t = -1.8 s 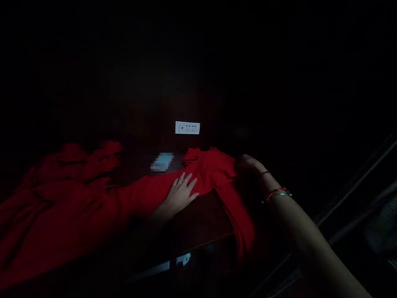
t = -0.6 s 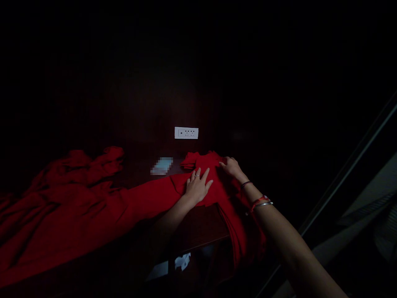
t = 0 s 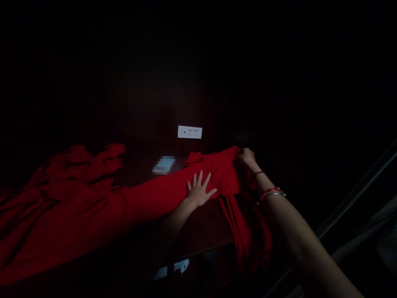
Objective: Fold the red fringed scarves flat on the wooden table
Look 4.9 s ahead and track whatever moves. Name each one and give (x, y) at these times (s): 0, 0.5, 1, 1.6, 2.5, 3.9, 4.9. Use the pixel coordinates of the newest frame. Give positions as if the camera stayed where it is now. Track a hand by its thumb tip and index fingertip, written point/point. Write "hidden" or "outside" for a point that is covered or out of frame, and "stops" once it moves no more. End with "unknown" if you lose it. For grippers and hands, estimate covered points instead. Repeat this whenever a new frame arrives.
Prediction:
long red scarf: (155, 196) (154, 197) (156, 199) (154, 202) (154, 199) (148, 201) (143, 206)
left hand: (216, 190)/(209, 174) (205, 203)/(198, 185) (219, 196)/(220, 182) (221, 186)/(225, 176) (210, 179)/(212, 178) (193, 188)/(190, 174) (154, 188)/(152, 187)
right hand: (236, 156)/(236, 156) (227, 174)/(233, 165) (231, 194)/(225, 189) (238, 183)/(231, 178) (229, 169)/(227, 168) (209, 170)/(207, 165) (167, 184)/(168, 177)

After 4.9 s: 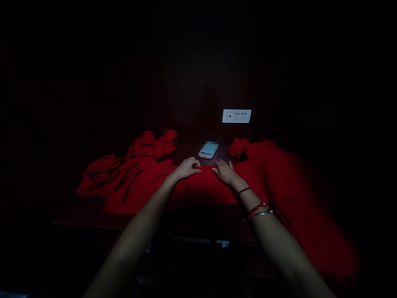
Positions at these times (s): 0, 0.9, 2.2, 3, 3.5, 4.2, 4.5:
long red scarf: (192, 184) (190, 180) (196, 172) (190, 165) (187, 174) (187, 174) (178, 192)
left hand: (201, 170)/(200, 169) (183, 175)/(186, 171) (186, 175)/(197, 169) (179, 173)/(190, 158) (187, 163)/(186, 155) (158, 145)/(161, 142) (144, 194)/(151, 192)
right hand: (212, 169)/(213, 162) (213, 178)/(214, 161) (230, 177)/(224, 179) (241, 160)/(238, 155) (217, 176)/(213, 178) (234, 152)/(229, 149) (229, 184)/(224, 184)

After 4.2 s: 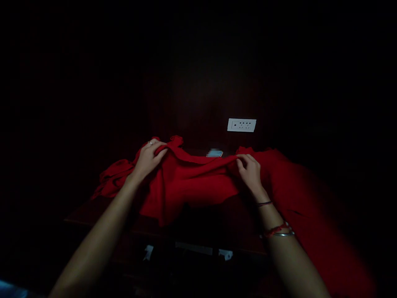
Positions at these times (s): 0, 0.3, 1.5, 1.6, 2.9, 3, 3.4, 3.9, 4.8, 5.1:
long red scarf: (192, 180) (183, 197) (188, 186) (187, 186) (190, 186) (189, 186) (192, 184) (187, 187) stops
left hand: (167, 151)/(169, 149) (151, 198)/(157, 196) unknown
right hand: (239, 161)/(233, 157) (234, 192)/(228, 193) (226, 175)/(225, 172) (224, 178)/(224, 172) (215, 204)/(213, 205) (217, 206)/(212, 205) (223, 209)/(216, 197) (226, 215)/(219, 199) (215, 194)/(213, 180) unknown

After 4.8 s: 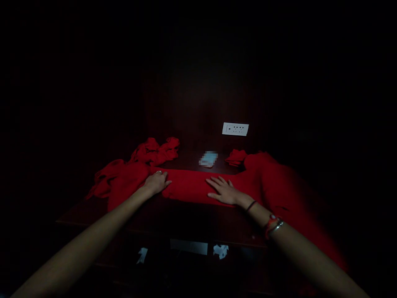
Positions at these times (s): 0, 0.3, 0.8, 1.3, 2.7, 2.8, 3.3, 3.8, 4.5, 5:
long red scarf: (185, 185) (185, 185) (185, 187) (182, 185) (194, 187) stops
left hand: (172, 181)/(168, 178) (161, 179)/(160, 180) (173, 193)/(174, 187) (143, 186)/(147, 187) (193, 180)/(188, 170) (203, 180)/(199, 170) (206, 183)/(201, 174) (205, 183)/(199, 174) (199, 187)/(198, 177) (192, 183)/(190, 175)

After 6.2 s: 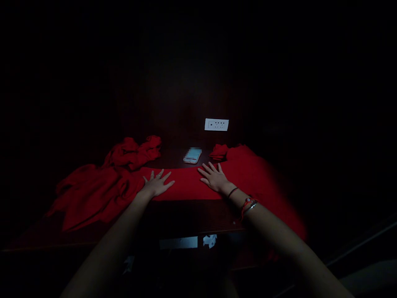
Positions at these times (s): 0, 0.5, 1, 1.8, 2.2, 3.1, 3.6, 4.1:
right hand: (201, 180)/(199, 170) (258, 167)/(260, 162) (255, 169)/(259, 162) (262, 178)/(270, 174) (210, 177)/(211, 166) (203, 177)/(206, 171) (196, 181)/(197, 173) (218, 197)/(211, 194)

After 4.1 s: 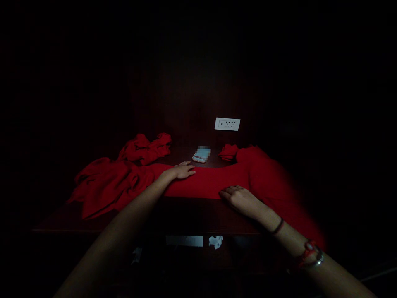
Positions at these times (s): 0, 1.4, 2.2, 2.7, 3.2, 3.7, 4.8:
long red scarf: (186, 182) (226, 180) (220, 187) (216, 190) (209, 188) (202, 187) (203, 182)
left hand: (196, 172)/(194, 167) (262, 137)/(265, 133) (250, 155)/(248, 153) (245, 161)/(240, 163) (220, 164)/(219, 164) (232, 203)/(239, 191) (208, 184)/(207, 184)
right hand: (227, 198)/(220, 195) (314, 176)/(309, 173) (286, 188)/(279, 177) (305, 190)/(295, 178) (285, 181)/(277, 175) (287, 191)/(280, 187) (283, 190)/(280, 184)

